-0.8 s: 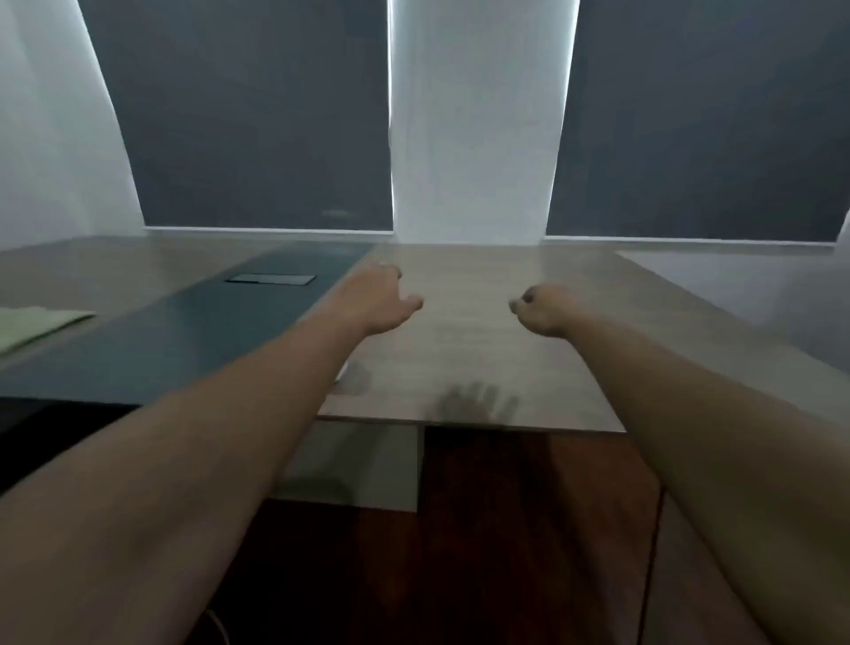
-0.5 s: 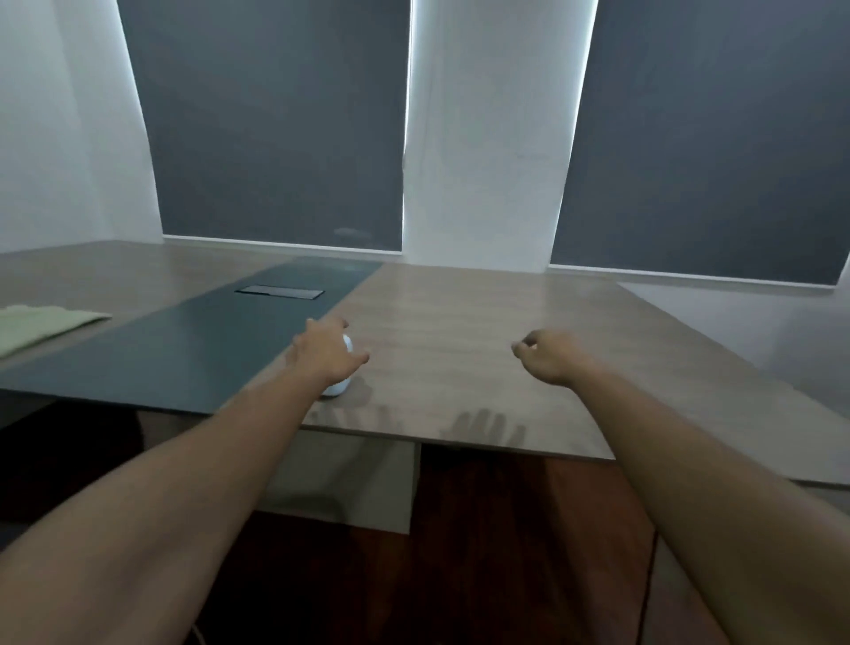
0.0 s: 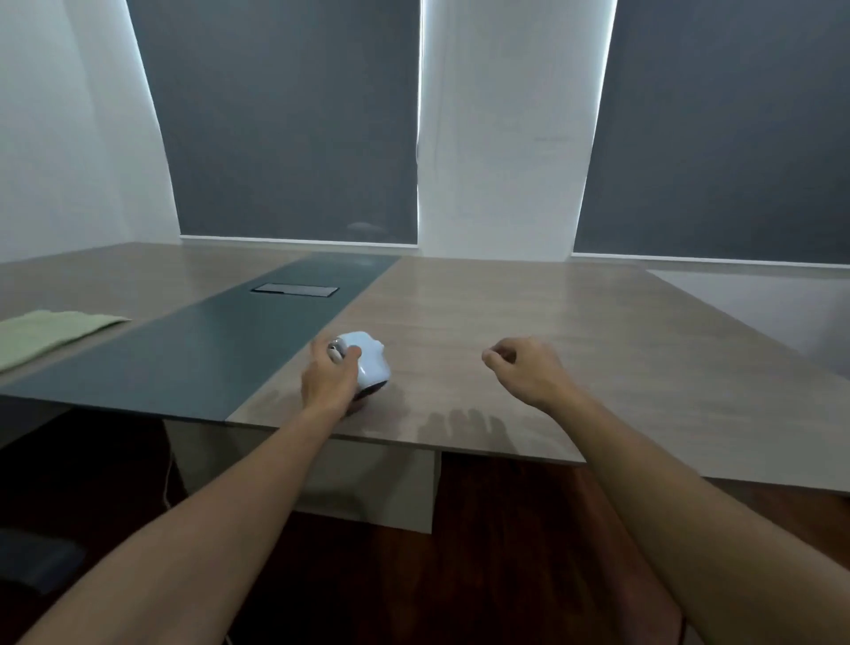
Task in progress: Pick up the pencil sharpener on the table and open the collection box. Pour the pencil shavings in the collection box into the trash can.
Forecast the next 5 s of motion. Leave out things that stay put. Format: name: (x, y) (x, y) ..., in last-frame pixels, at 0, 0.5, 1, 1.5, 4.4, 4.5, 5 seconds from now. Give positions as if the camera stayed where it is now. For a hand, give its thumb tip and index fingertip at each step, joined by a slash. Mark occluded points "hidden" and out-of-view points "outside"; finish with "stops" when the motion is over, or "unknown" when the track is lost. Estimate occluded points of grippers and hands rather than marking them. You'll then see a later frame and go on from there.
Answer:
light blue pencil sharpener: (360, 363) (446, 376) (465, 360) (448, 381) hidden hidden hidden
translucent shavings collection box: hidden hidden (509, 380) (542, 402) outside outside outside
left hand: (356, 349)/(338, 340) (426, 356)/(435, 359) (455, 342)/(457, 331) (458, 386)/(439, 350) outside outside outside
right hand: (487, 349)/(484, 359) (453, 364)/(451, 387) (523, 370)/(522, 379) (551, 412)/(564, 392) outside outside outside

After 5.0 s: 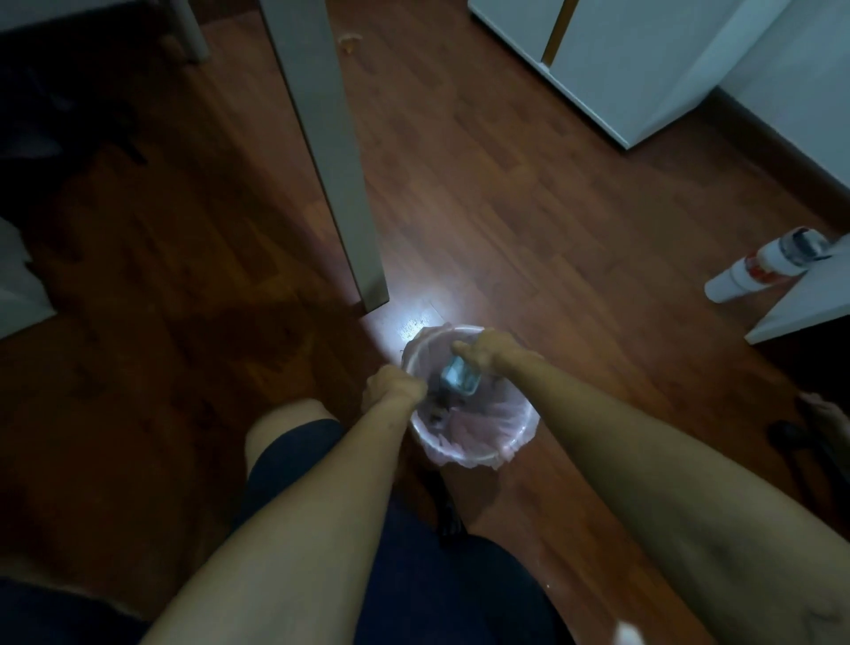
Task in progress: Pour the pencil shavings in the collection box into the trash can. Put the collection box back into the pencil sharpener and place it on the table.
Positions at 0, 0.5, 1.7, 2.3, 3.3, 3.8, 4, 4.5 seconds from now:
translucent shavings collection box: (461, 374) (473, 275) hidden hidden hidden hidden hidden hidden
left hand: (421, 379)/(402, 383) (386, 242)/(358, 238) unknown
right hand: (450, 342)/(470, 357) (454, 212)/(492, 248) unknown

